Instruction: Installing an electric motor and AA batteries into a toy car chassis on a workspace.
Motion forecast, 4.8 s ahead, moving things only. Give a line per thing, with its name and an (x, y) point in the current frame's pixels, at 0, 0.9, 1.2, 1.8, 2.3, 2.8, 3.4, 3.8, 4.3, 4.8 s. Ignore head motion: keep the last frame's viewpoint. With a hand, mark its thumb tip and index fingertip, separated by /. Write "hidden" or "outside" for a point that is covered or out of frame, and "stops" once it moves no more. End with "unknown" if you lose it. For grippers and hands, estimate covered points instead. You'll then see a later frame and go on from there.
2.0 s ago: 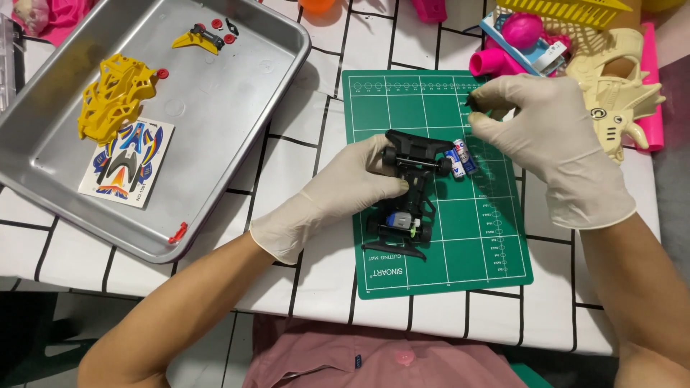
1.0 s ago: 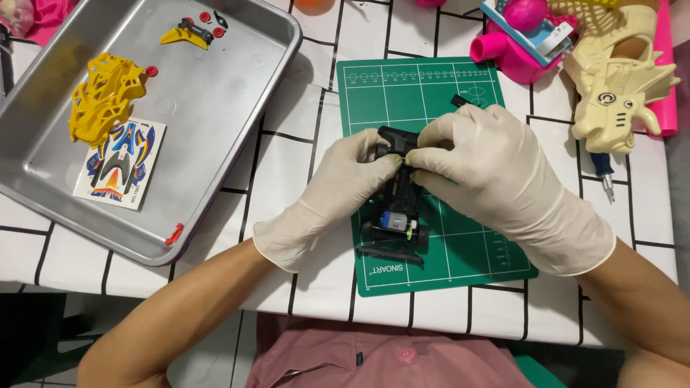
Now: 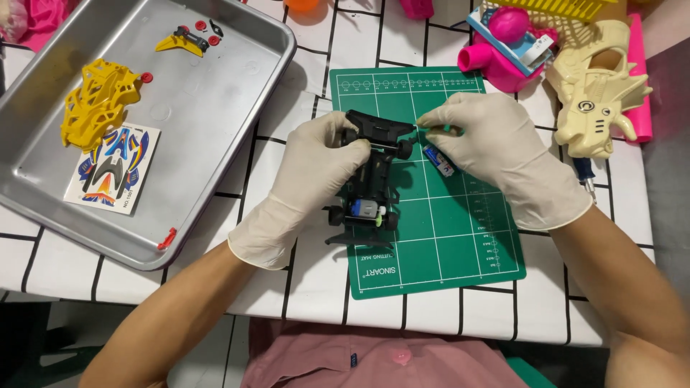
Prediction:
tiny brass contact piece: (420, 128) (425, 120) (422, 138) (414, 151) (395, 159) (392, 154) (386, 155) (385, 156) (382, 148) (380, 144)
left hand: (364, 148)/(364, 142) (366, 153)/(365, 153) (369, 159)/(378, 152) (371, 161)/(376, 157) (373, 162)/(376, 157) (373, 159)/(381, 151) (371, 160)/(372, 157) (373, 158)/(366, 160) (371, 149)/(371, 144) (369, 144)/(376, 128)
right hand: (434, 134)/(423, 122) (431, 118)/(419, 105) (430, 140)/(414, 123) (420, 158)/(417, 141) (410, 155)/(400, 158) (407, 149)/(397, 150) (403, 151)/(394, 153) (411, 150)/(394, 154) (397, 135)/(392, 147) (389, 133)/(388, 139)

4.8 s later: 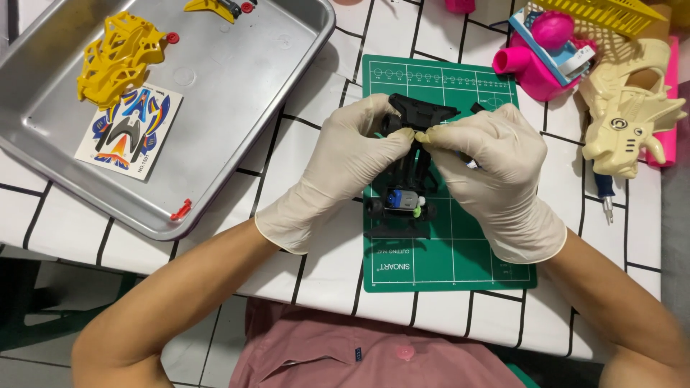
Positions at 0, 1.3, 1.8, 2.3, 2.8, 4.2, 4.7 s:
left hand: (407, 135)/(417, 119) (410, 144)/(411, 140) (412, 140)/(412, 134) (406, 136)/(416, 125) (398, 138)/(407, 128) (401, 127)/(404, 127) (396, 126)/(404, 118)
right hand: (429, 126)/(429, 132) (445, 127)/(421, 117) (446, 120)/(424, 122) (454, 125)/(440, 111) (431, 142)/(430, 123) (460, 131)/(454, 106) (503, 120)/(500, 94)

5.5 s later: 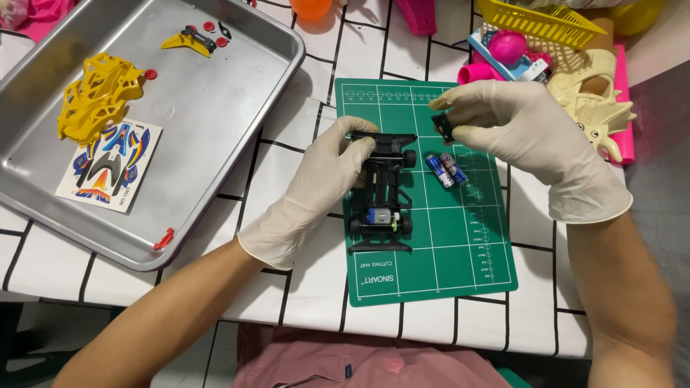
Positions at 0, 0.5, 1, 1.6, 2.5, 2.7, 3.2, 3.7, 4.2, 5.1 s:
small black plastic cover: (443, 127) (450, 138) (449, 133) (384, 148) (378, 151) (378, 152) (378, 151) (386, 146) stops
left hand: (369, 142)/(377, 138) (370, 144)/(379, 137) (370, 143)/(378, 139) (362, 132)/(377, 141) (373, 149)/(382, 136) (374, 153)/(381, 136) (374, 156)/(378, 137) (376, 152)/(379, 132) (379, 153)/(381, 131) (370, 149)/(379, 129)
right hand: (453, 136)/(436, 105) (458, 151)/(430, 111) (456, 152)/(432, 107) (402, 161)/(398, 146) (388, 168)/(389, 157) (390, 164)/(390, 155) (388, 163)/(388, 155) (403, 154)/(392, 108) (401, 158)/(388, 115) (403, 152)/(396, 116)

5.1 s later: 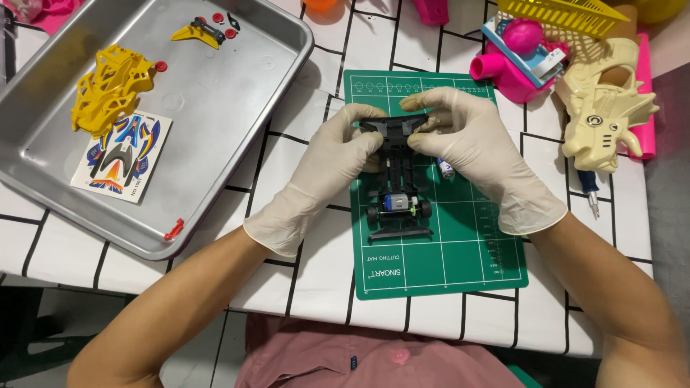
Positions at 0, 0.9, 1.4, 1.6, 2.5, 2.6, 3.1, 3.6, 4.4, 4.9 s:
left hand: (377, 142)/(387, 122) (374, 144)/(382, 129) (383, 136)/(380, 127) (385, 138)/(380, 126) (389, 135)/(382, 122) (385, 135)/(380, 121) (385, 130)/(381, 114) (393, 137)/(388, 132) (384, 130)/(382, 127) (384, 128)/(380, 125)
right hand: (411, 145)/(404, 108) (408, 144)/(399, 112) (403, 138)/(395, 109) (396, 138)/(396, 106) (398, 138)/(398, 106) (396, 137)/(399, 105) (397, 130)/(406, 102) (402, 135)/(415, 103) (394, 151)/(409, 90) (387, 152)/(404, 89)

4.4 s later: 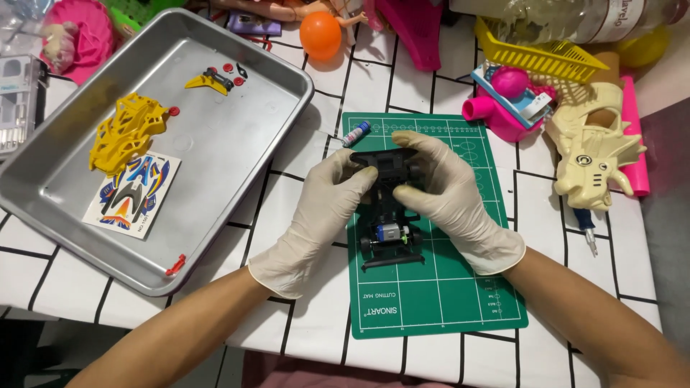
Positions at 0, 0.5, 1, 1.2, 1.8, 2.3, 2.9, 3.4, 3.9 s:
black toy car chassis with motor: (387, 207) (388, 208) (389, 209) (388, 210) (378, 211) (377, 212) (377, 214) (378, 216) (380, 221)
small black plastic cover: (390, 169) (389, 168) (391, 169) (391, 169) (383, 173) (382, 173) (377, 172) (383, 181) (383, 184)
left hand: (378, 171)/(377, 168) (378, 169)/(375, 165) (383, 168)/(378, 168) (384, 169)/(379, 169) (374, 169)/(373, 167) (374, 171)/(370, 165) (371, 173)/(368, 165) (365, 175)/(377, 156) (365, 183)/(373, 169)
right hand: (387, 192)/(401, 135) (382, 192)/(396, 134) (392, 182)/(399, 143) (392, 183)/(399, 145) (384, 190)/(385, 145) (384, 183)/(386, 150) (387, 179)/(377, 182) (433, 152)/(419, 148) (458, 198)/(446, 167)

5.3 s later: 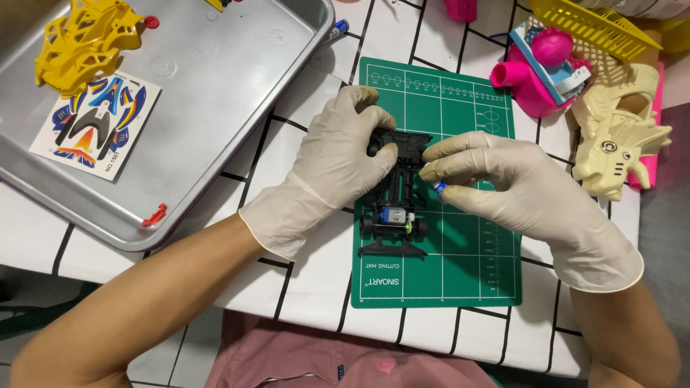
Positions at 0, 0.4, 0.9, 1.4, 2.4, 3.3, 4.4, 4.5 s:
blue and white AA battery: (436, 181) (408, 181) (400, 188) (397, 198) (400, 195) stops
blue and white AA battery: (336, 30) (336, 30) (336, 30) (336, 30) (336, 30) hidden (443, 142) (440, 143)
small black plastic cover: (408, 153) hidden hidden hidden hidden (400, 165) hidden hidden
left hand: (392, 147)/(388, 128) (392, 151)/(385, 130) (391, 150)/(382, 131) (390, 150)/(382, 135) (402, 139)/(381, 107) (367, 57)/(377, 60) (373, 165)/(444, 142) (369, 164)/(442, 138)
right hand: (443, 195)/(426, 176) (412, 201)/(402, 180) (410, 197)/(397, 181) (449, 193)/(386, 171) (458, 192)/(400, 184) (462, 188)/(418, 180) (448, 145)/(451, 131) (448, 143)/(450, 131)

